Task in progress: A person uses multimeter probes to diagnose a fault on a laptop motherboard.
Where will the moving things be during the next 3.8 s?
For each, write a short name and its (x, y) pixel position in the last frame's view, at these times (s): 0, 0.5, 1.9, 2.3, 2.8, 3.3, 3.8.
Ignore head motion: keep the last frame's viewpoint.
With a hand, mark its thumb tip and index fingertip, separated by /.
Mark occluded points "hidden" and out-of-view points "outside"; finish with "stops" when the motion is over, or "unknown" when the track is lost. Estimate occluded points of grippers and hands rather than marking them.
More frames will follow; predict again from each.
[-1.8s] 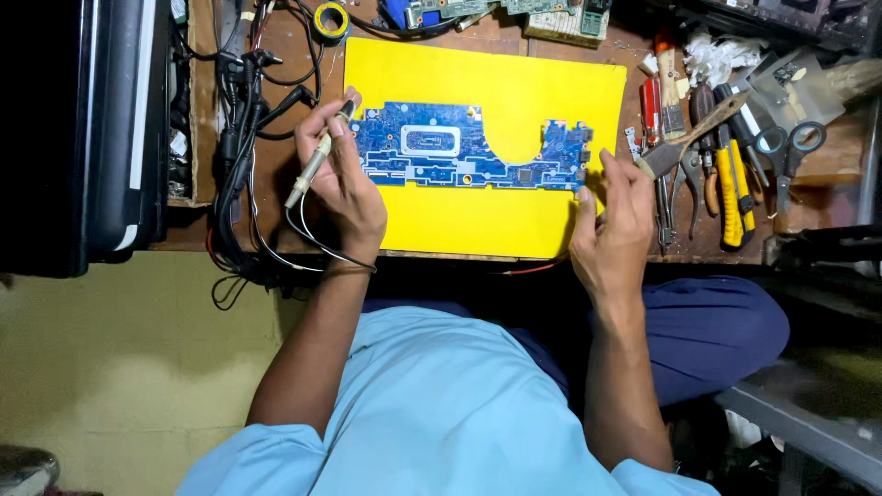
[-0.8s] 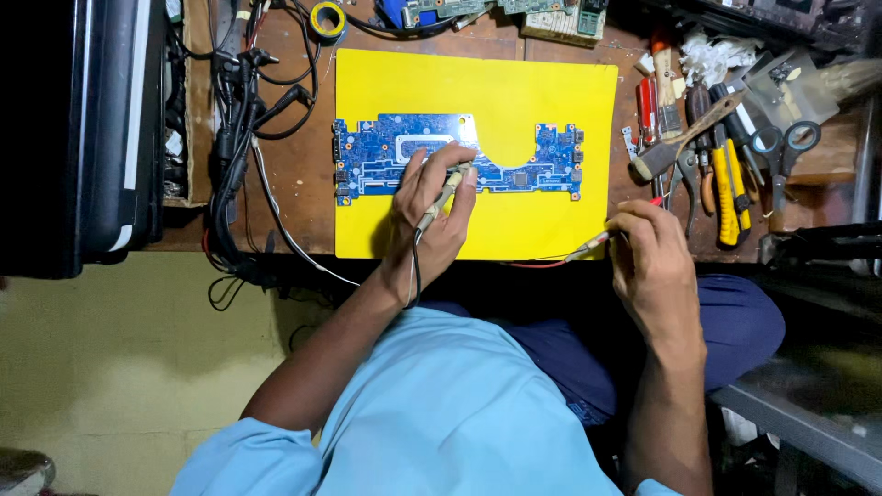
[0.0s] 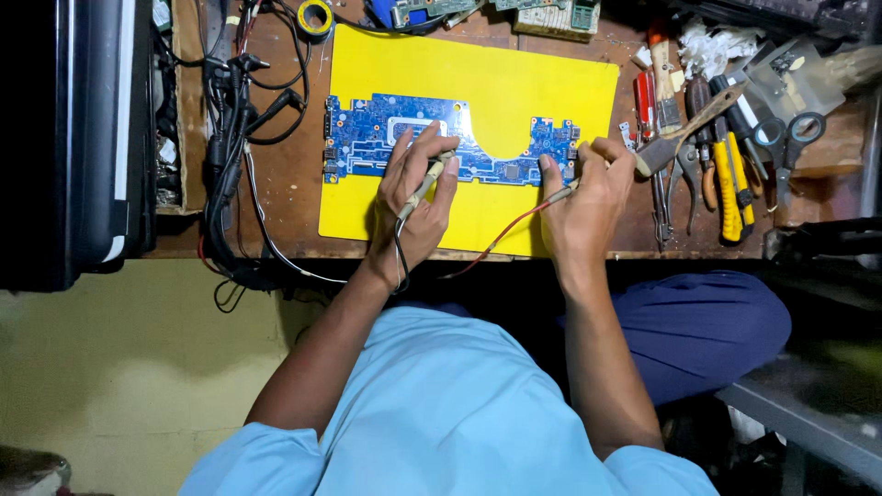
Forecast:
black multimeter probe: (425, 186) (437, 210) (458, 223) (433, 199) (445, 199) stops
red multimeter probe: (568, 190) (580, 179) (570, 179) (585, 189) (535, 205) stops
left hand: (456, 162)/(458, 146) (473, 180)/(472, 169) (468, 179)/(484, 150) (471, 176)/(467, 158) (475, 182)/(471, 169) (477, 183)/(475, 174) (476, 183)/(476, 175)
right hand: (546, 158)/(580, 149) (555, 150)/(581, 137) (548, 150)/(572, 139) (593, 167)/(583, 123) (502, 185)/(503, 173) stops

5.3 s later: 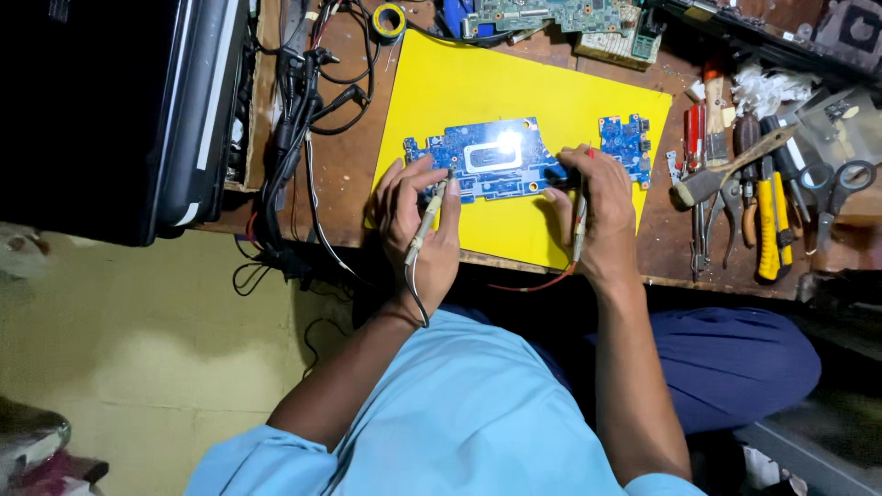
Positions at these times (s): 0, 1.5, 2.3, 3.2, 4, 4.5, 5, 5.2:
black multimeter probe: (429, 216) (458, 159) (468, 160) (468, 160) (458, 159) stops
red multimeter probe: (582, 209) (542, 182) (539, 179) (539, 178) (531, 176) stops
left hand: (457, 184)/(445, 177) (485, 146)/(488, 130) (492, 146)/(498, 137) (492, 145)/(497, 136) (487, 146)/(490, 135) stops
right hand: (547, 189)/(563, 157) (519, 157)/(517, 141) (514, 153)/(515, 132) (514, 153)/(514, 132) (507, 154)/(506, 132) stops

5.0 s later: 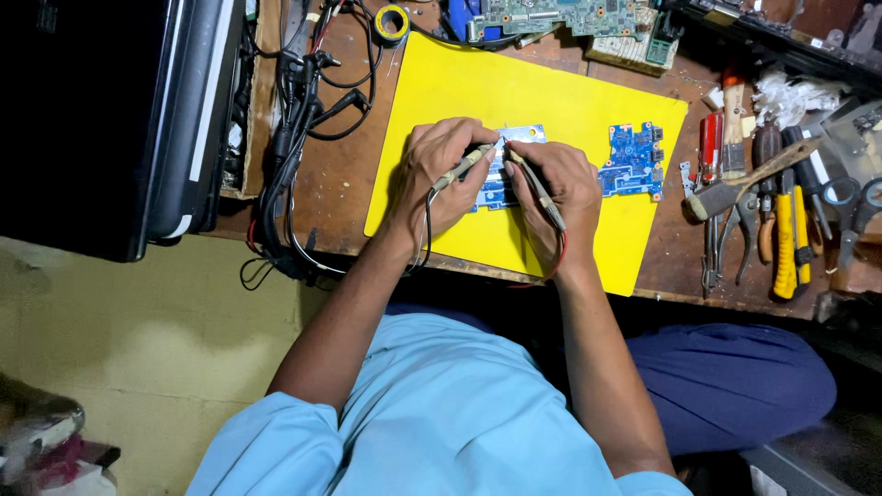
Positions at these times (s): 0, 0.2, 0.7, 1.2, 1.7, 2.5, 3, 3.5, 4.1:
black multimeter probe: (463, 165) (463, 165) (464, 165) (461, 166) (458, 164) (458, 166) (458, 165) (459, 165) (418, 157)
left hand: (492, 154)/(495, 144) (491, 154)/(494, 143) (492, 153)/(495, 142) (489, 153)/(493, 143) (487, 151)/(489, 141) (488, 154)/(490, 142) (488, 154)/(490, 142) (489, 153)/(491, 141) (463, 136)/(468, 120)

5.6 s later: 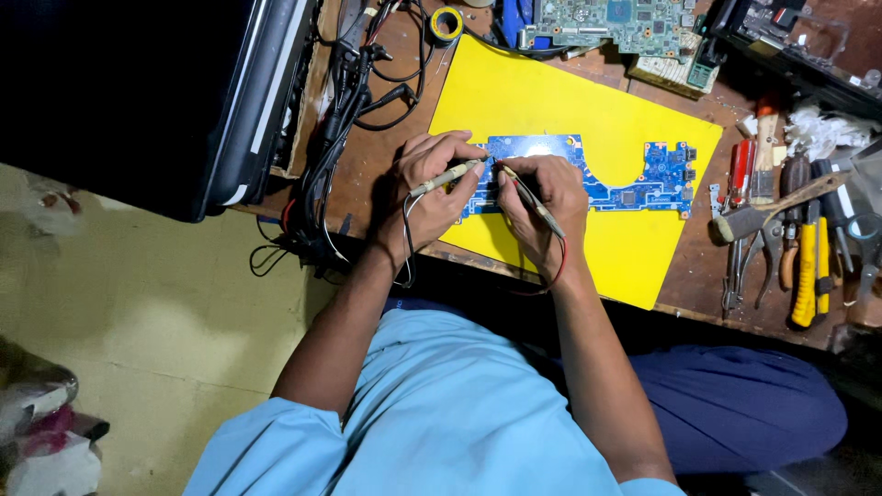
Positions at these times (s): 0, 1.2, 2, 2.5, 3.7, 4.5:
black multimeter probe: (448, 176) (448, 177) (447, 178) (445, 177) (415, 204) (416, 204)
red multimeter probe: (532, 200) (532, 199) (531, 199) (531, 200) (553, 213) (633, 239)
left hand: (477, 167)/(482, 156) (476, 169)/(479, 158) (477, 167)/(477, 159) (476, 161)/(480, 153) (445, 183)/(445, 175) (446, 182)/(444, 173)
right hand: (504, 176)/(504, 168) (503, 175)/(504, 167) (500, 176)/(500, 165) (501, 175)/(502, 167) (516, 179)/(519, 171) (651, 219)/(648, 192)

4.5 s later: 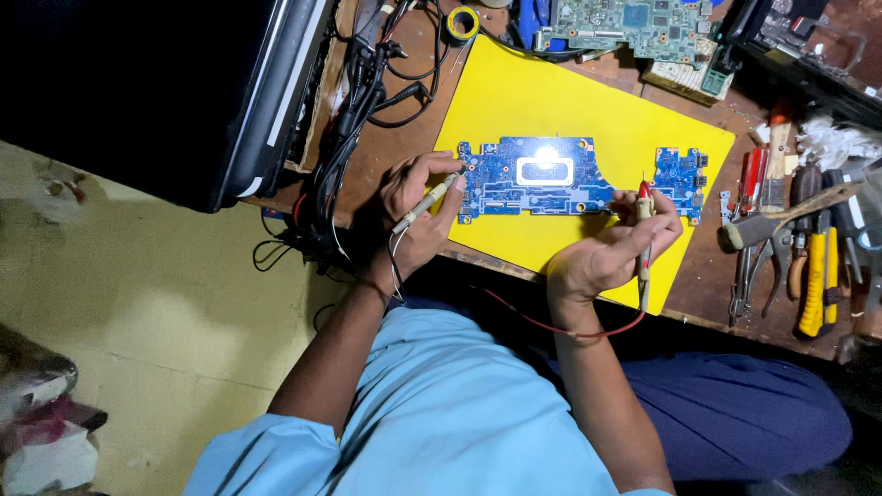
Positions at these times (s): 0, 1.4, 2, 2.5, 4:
black multimeter probe: (427, 201) (515, 180) stops
red multimeter probe: (644, 242) (595, 210) (580, 202) stops
left hand: (458, 180)/(456, 172) (543, 163)/(544, 151) stops
right hand: (663, 223)/(660, 196) (580, 187)/(590, 173) (564, 185)/(566, 162) stops

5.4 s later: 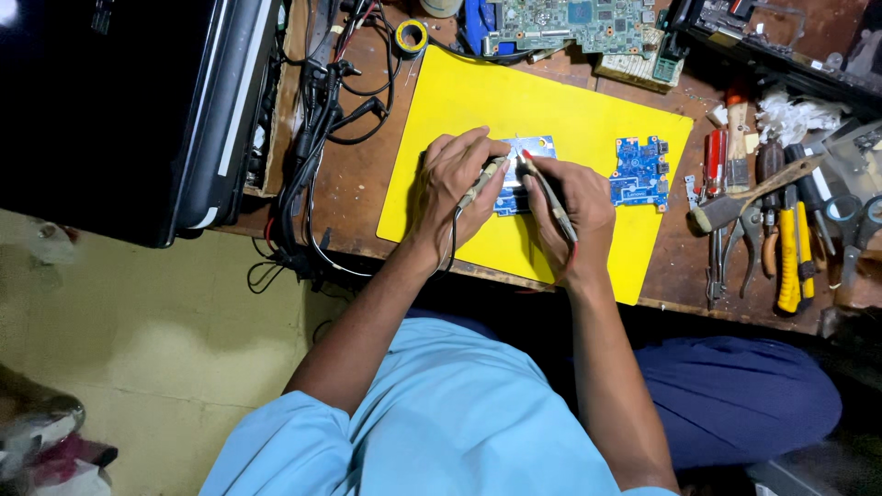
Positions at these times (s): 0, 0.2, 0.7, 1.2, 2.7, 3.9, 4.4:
blue laptop motherboard: (540, 175) (540, 175) (540, 175) (540, 175) (540, 175) (532, 184) (524, 195)
black multimeter probe: (480, 183) (465, 175) (394, 157) (386, 149) (386, 215) (364, 228) (370, 222)
red multimeter probe: (551, 198) (630, 198) (591, 202) (530, 207) (503, 246) (555, 233) (545, 243)
left hand: (504, 168)/(503, 157) (497, 155)/(495, 142) (405, 122)/(423, 97) (375, 127)/(420, 92) (416, 192)/(418, 171) (390, 186)/(390, 169) (389, 187)/(387, 166)
right hand: (528, 182)/(532, 160) (632, 171)/(642, 153) (579, 170)/(573, 158) (487, 210)/(507, 176) (475, 226)/(473, 207) (532, 203)/(542, 209) (531, 241)/(541, 217)

